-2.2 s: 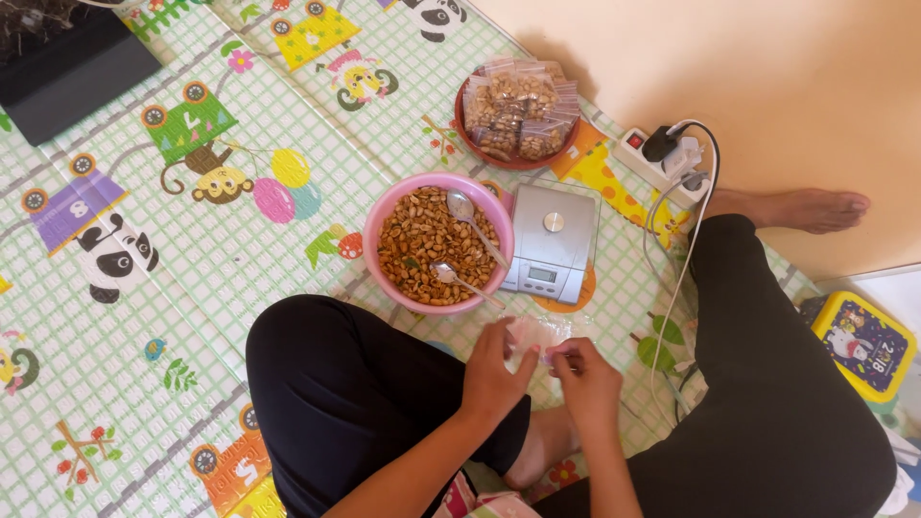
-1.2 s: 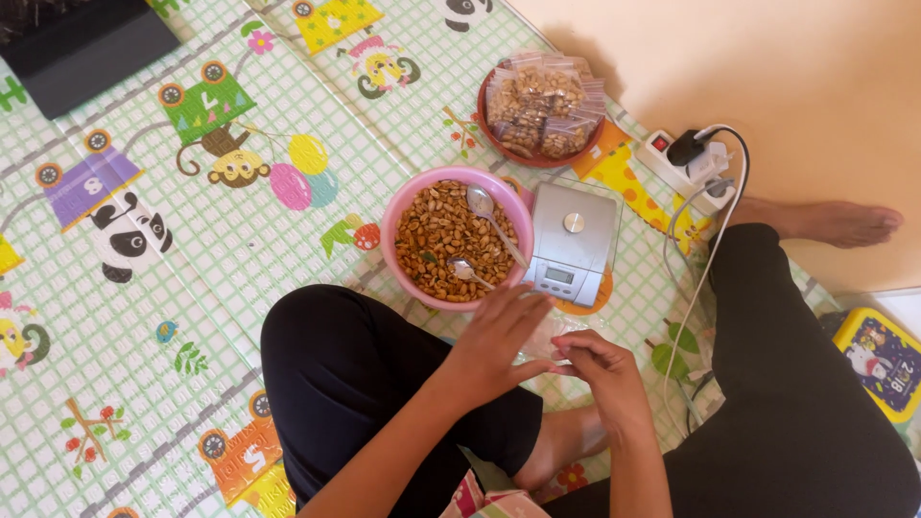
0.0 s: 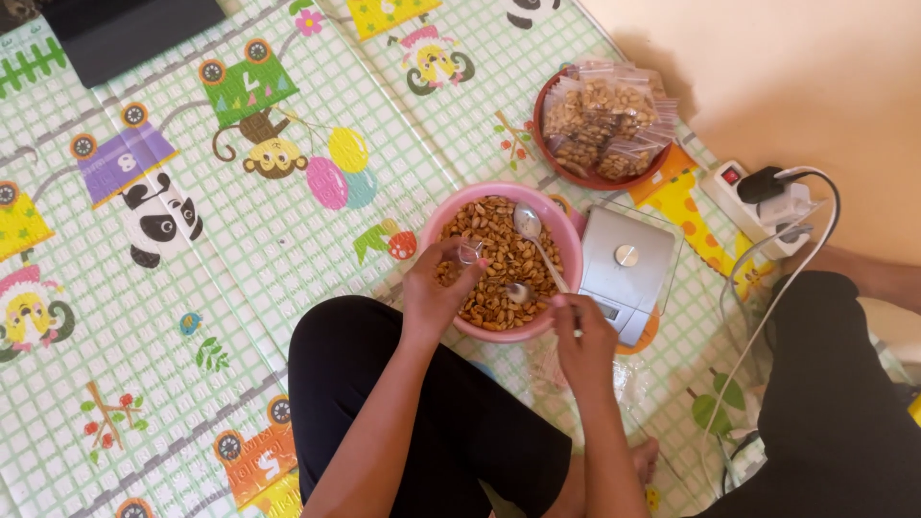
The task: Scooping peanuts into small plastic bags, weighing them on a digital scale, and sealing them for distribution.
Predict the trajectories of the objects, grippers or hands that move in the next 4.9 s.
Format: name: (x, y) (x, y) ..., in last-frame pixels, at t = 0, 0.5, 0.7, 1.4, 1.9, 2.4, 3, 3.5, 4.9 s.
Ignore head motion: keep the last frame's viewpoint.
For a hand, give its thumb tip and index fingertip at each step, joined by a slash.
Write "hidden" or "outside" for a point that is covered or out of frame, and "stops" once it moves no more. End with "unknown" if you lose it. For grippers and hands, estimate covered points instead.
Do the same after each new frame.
small clear plastic zip bag: (468, 259) (470, 260) (471, 260) (472, 260) (480, 268) (501, 284) (507, 289) (480, 260) (481, 260)
small metal spoon: (547, 302) (590, 287) (592, 252) (563, 273) (571, 290) (574, 294) (562, 307) (555, 286) (568, 308)
large metal spoon: (543, 252) (569, 239) (566, 226) (553, 253) stops
left hand: (487, 264)/(465, 241) (485, 260)/(466, 242) (486, 260)/(467, 241) (490, 263)/(471, 243) (501, 280)/(481, 247) (516, 297)/(505, 260) (524, 303)/(513, 265) (495, 270)/(473, 243) (498, 269)/(478, 240)
right hand: (560, 300)/(555, 297) (589, 301)/(588, 280) (599, 281)/(595, 262) (577, 281)/(571, 272) (589, 299)/(579, 290) (619, 308)/(604, 301) (589, 313)/(574, 309) (571, 293)/(566, 285) (604, 310)/(593, 308)

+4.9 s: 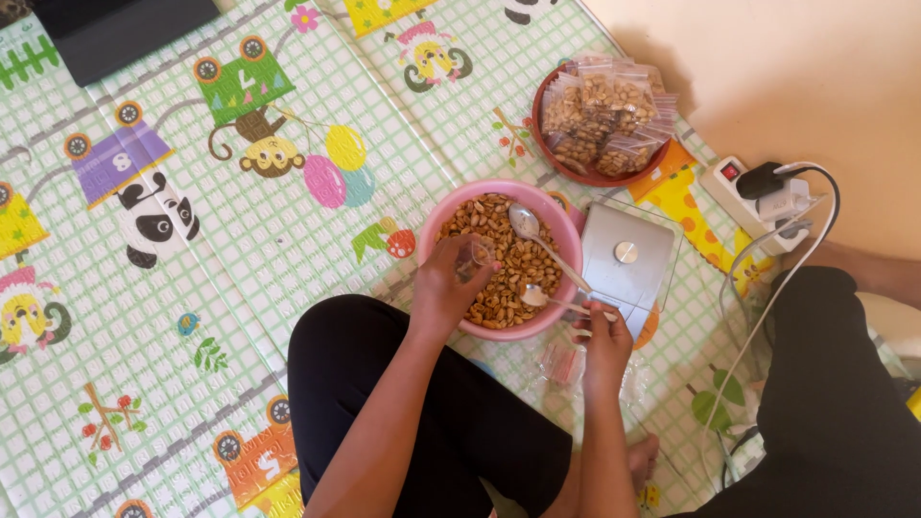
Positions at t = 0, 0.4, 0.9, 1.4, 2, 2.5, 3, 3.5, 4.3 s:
small clear plastic zip bag: (476, 256) (476, 256) (477, 255) (475, 254) (478, 255) (477, 258) (477, 255) (473, 253) (500, 278)
left hand: (494, 265)/(473, 237) (493, 264)/(471, 237) (496, 265)/(472, 237) (497, 264)/(473, 235) (494, 264)/(473, 235) (492, 270)/(474, 241) (495, 263)/(473, 237) (485, 251)/(472, 233) (512, 296)/(502, 261)
right hand: (600, 305)/(590, 303) (595, 298)/(617, 292) (526, 298)/(520, 294) (512, 299)/(518, 296) (524, 306)/(528, 302) (607, 393)/(597, 379) unknown

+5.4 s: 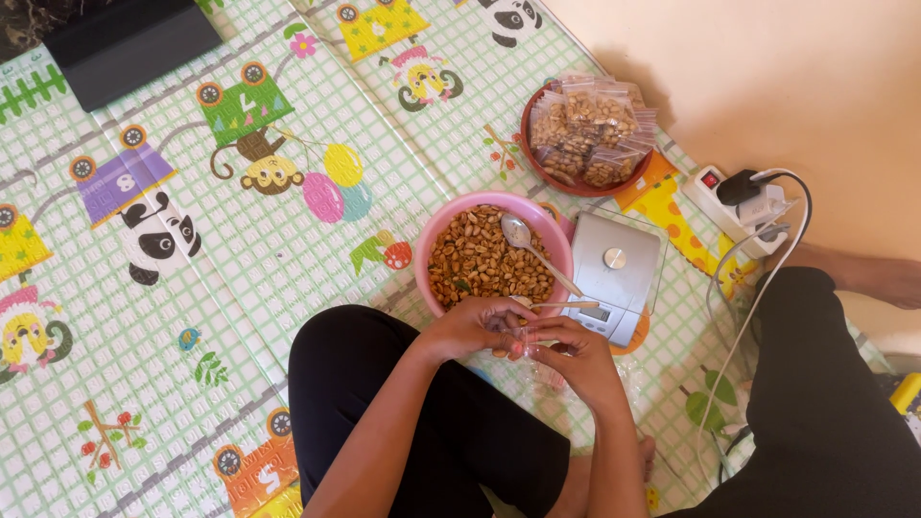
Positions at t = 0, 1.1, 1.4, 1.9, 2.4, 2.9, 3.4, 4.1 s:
small clear plastic zip bag: (521, 342) (495, 287) (462, 266) (463, 265) (506, 298) (528, 320) stops
left hand: (521, 348)/(531, 320) (512, 303)/(504, 272) (481, 274)/(467, 248) (481, 269)/(469, 245) (517, 316)/(513, 282) (521, 328)/(526, 284) stops
right hand: (526, 352)/(527, 337) (569, 313)/(570, 313) (591, 328)/(580, 326) (548, 308)/(558, 297) (543, 306)/(535, 297) (558, 333)/(553, 321) (544, 333)/(542, 316) (529, 335)/(533, 318)

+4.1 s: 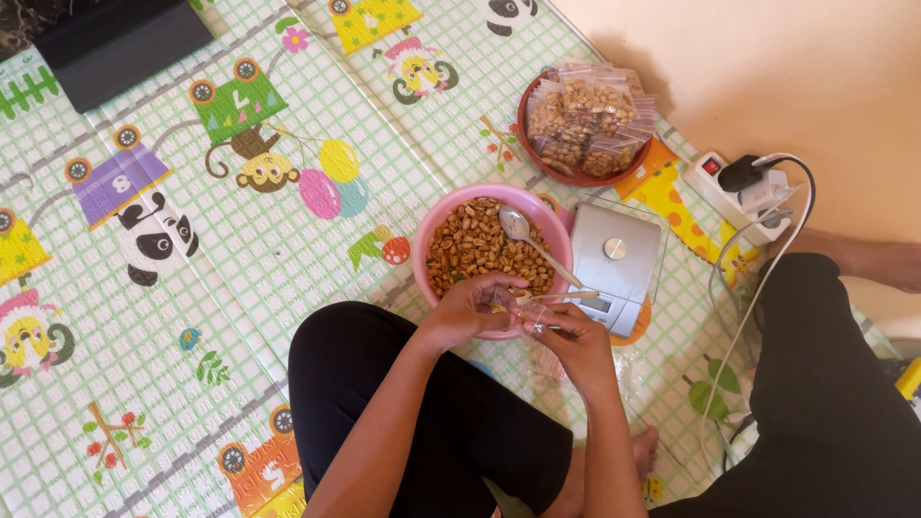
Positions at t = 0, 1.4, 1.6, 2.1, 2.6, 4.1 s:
small clear plastic zip bag: (527, 312) (504, 275) (503, 275) (514, 286) (528, 292) (495, 272)
left hand: (512, 322)/(522, 284) (479, 277)/(469, 250) (483, 282)/(468, 250) (496, 291)/(486, 256) (513, 297)/(504, 255) (509, 291)/(503, 245)
right hand: (527, 330)/(531, 312) (543, 300)/(545, 288) (536, 301)/(539, 290) (535, 305)/(538, 293) (549, 304)/(552, 293) (630, 483)/(656, 480)

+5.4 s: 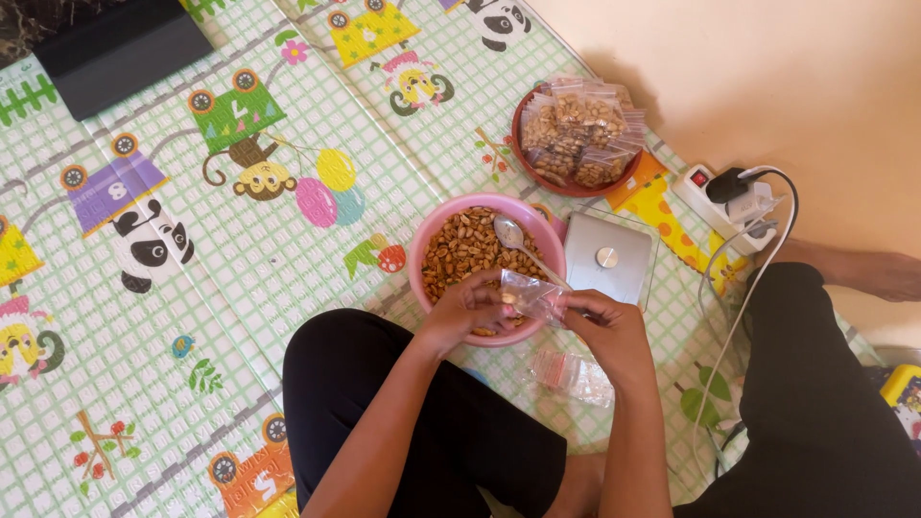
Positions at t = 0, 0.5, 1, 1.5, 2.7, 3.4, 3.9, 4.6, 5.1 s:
small clear plastic zip bag: (531, 296) (523, 302) (521, 304) (522, 308) (527, 319) (526, 320) (527, 321) (533, 313) (525, 334)
left hand: (507, 313)/(507, 277) (508, 314)/(506, 298) (505, 306)/(508, 282) (507, 313)/(505, 300) (509, 339)/(520, 310) (513, 336)/(518, 304) (513, 338)/(516, 299) (521, 320)/(517, 278) (542, 347)/(546, 310)
right hand: (562, 316)/(556, 302) (549, 321)/(546, 307) (543, 321)/(540, 307) (546, 322)/(544, 309) (544, 331)/(541, 318) (549, 331)/(548, 319) (550, 332)/(549, 319) (553, 327)/(555, 311) (535, 331)/(533, 325)

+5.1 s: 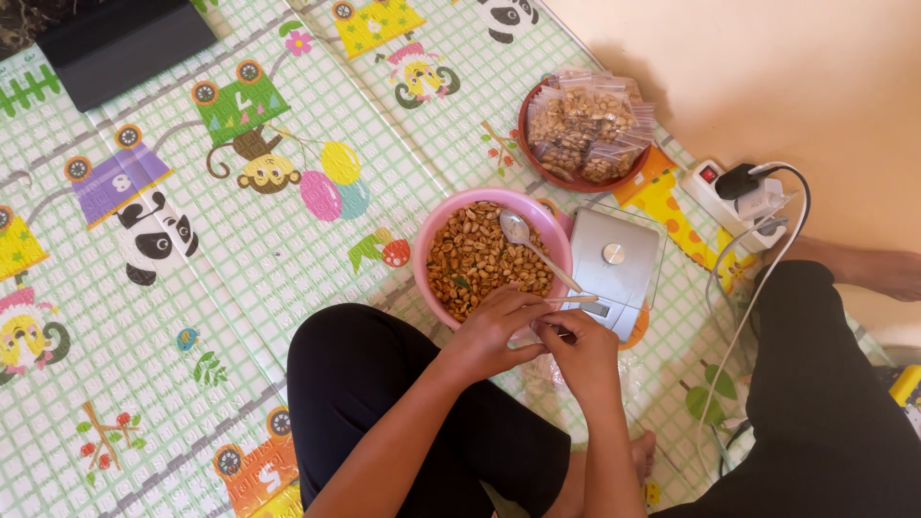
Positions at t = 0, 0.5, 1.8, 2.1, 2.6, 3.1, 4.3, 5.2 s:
small clear plastic zip bag: (530, 331) (523, 313) (445, 262) stops
small metal spoon: (553, 299) (553, 299) (558, 299) (578, 277) (562, 232) (585, 259) hidden hidden
large metal spoon: (538, 252) (538, 252) (538, 252) (538, 252) (534, 236) (520, 260) (523, 210) (529, 204)
left hand: (547, 344)/(551, 308) (533, 319)/(529, 291) (467, 261)/(441, 234) stops
right hand: (540, 329)/(538, 322) (551, 311)/(555, 312) (563, 293)/(552, 292) (580, 275)/(577, 274) (575, 236)/(568, 230) (577, 252)/(572, 264) (541, 220)/(542, 217) (503, 199)/(504, 207)

